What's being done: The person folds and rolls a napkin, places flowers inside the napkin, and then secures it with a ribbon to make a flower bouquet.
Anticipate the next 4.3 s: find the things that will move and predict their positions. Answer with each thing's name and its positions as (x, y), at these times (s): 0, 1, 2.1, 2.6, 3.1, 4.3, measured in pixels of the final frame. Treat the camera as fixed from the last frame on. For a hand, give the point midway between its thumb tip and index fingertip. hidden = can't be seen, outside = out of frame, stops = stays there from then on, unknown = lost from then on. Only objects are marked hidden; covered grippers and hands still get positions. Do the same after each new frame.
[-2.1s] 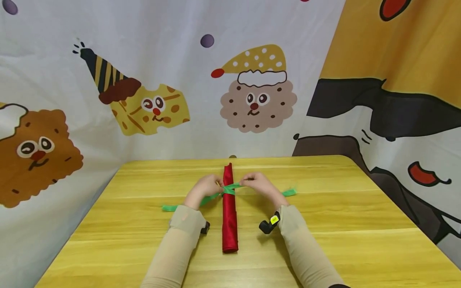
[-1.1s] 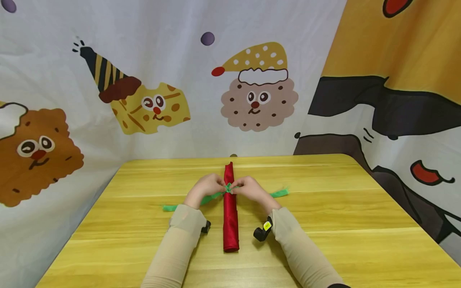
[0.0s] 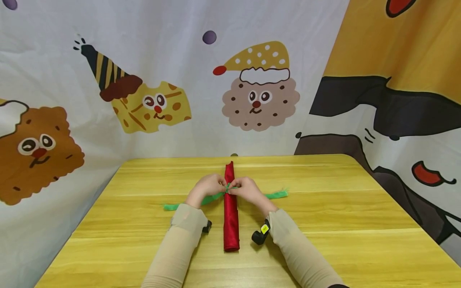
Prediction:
right hand: (229, 191) (230, 191) (238, 187) (241, 186) (236, 189) (239, 188)

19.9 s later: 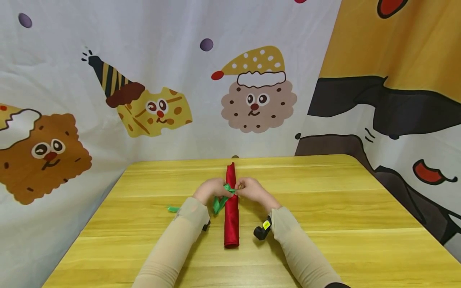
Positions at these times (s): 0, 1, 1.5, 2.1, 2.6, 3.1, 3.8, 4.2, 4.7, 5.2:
left hand: (229, 196) (230, 195) (228, 196) (228, 195) (228, 194) (230, 195) (229, 195) (230, 196) (227, 191) (219, 188)
right hand: (237, 193) (238, 192) (237, 190) (237, 192) (237, 192) (237, 187) (236, 189) (239, 186) (245, 181) (246, 181)

